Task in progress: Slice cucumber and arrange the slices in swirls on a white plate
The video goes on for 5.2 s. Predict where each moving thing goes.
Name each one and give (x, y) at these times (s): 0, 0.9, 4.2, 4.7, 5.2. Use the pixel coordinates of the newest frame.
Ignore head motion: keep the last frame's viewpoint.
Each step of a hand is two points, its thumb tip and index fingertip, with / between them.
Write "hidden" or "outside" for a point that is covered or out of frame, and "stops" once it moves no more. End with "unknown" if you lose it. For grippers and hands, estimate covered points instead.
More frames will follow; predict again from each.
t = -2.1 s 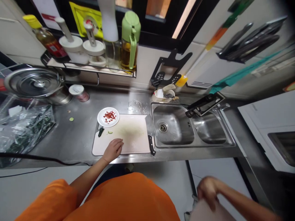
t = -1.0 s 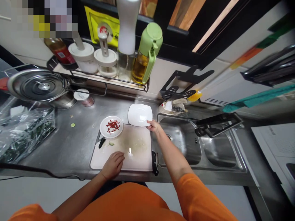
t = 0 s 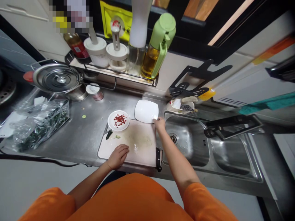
short cucumber end piece: (109, 134) (102, 121) stops
clear plastic bag of cucumbers: (41, 124) (41, 124) (46, 119) (48, 123) (49, 127)
left hand: (126, 153)/(130, 151) (103, 121)/(101, 118) (66, 117)/(59, 117) unknown
right hand: (153, 120)/(154, 118) (149, 149)/(147, 143) (147, 152)/(144, 153) stops

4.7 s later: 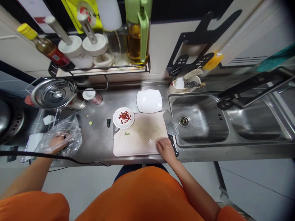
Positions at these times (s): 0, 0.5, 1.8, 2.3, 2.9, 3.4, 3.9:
long cucumber: hidden hidden (42, 140) (74, 153) (120, 173) (134, 152) (108, 193)
clear plastic bag of cucumbers: (61, 138) (63, 141) (51, 137) (55, 138) stops
right hand: (159, 143)/(157, 145) (158, 142)/(156, 144) (160, 139)/(158, 142) (163, 139)/(162, 141) (169, 139)/(168, 137) (173, 141)/(172, 138) (171, 141)/(171, 139)

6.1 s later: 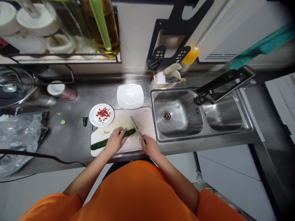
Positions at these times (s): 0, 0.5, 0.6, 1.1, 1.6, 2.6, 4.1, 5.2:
black-handled kitchen knife: (138, 130) (136, 127) (137, 126) (137, 125) (137, 126) (140, 133) (142, 132) (136, 122)
left hand: (127, 137)/(127, 129) (123, 137)/(124, 130) (125, 136)/(126, 129) (129, 133)/(132, 128) (127, 135)/(132, 131) (129, 135)/(132, 131) (129, 132)/(132, 127) (129, 132)/(133, 127)
right hand: (144, 141)/(142, 138) (145, 140)/(141, 135) (144, 140)/(140, 132) (143, 137)/(138, 132) (143, 141)/(138, 134) (146, 152)/(141, 144) (149, 148)/(143, 142) (141, 136)/(136, 133)

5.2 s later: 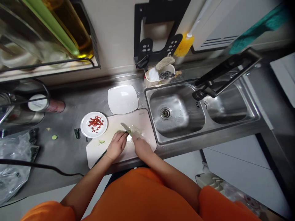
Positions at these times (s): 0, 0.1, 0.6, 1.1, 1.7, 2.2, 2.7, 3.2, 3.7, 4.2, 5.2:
black-handled kitchen knife: (129, 131) (129, 131) (134, 137) (134, 139) (131, 133) (133, 134) (134, 139) (132, 136) (130, 133) (134, 139) (128, 131)
right hand: (139, 142)/(133, 139) (140, 143)/(134, 139) (146, 151)/(140, 146) (146, 153)/(140, 147) (142, 147)/(136, 143) (145, 149)/(138, 143) (146, 153)/(140, 148) (143, 150)/(137, 145) (142, 147)/(135, 142) (146, 153)/(140, 148) (139, 143)/(133, 139)

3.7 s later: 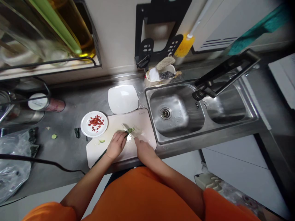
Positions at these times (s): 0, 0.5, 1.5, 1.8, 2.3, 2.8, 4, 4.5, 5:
black-handled kitchen knife: (130, 132) (134, 138) (129, 131) (131, 134) (133, 137) (132, 136) (132, 137) (132, 137) (127, 130)
right hand: (142, 146)/(136, 141) (146, 152)/(140, 147) (139, 143)/(134, 139) (143, 148)/(137, 143) (144, 150)/(139, 146) (144, 149)/(138, 145) (144, 151)/(139, 146) (144, 150)/(138, 146) (137, 142)/(132, 139)

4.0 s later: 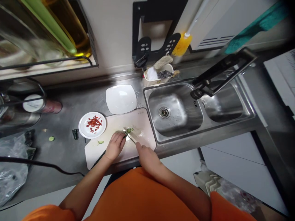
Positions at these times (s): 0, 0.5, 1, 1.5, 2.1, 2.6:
black-handled kitchen knife: (131, 137) (132, 138) (126, 130) (130, 133) (131, 137) (128, 133)
right hand: (144, 151)/(138, 146) (143, 150)/(138, 146) (136, 142)/(131, 139) (142, 147)/(136, 142) (143, 150)/(137, 146) (139, 145)/(133, 141)

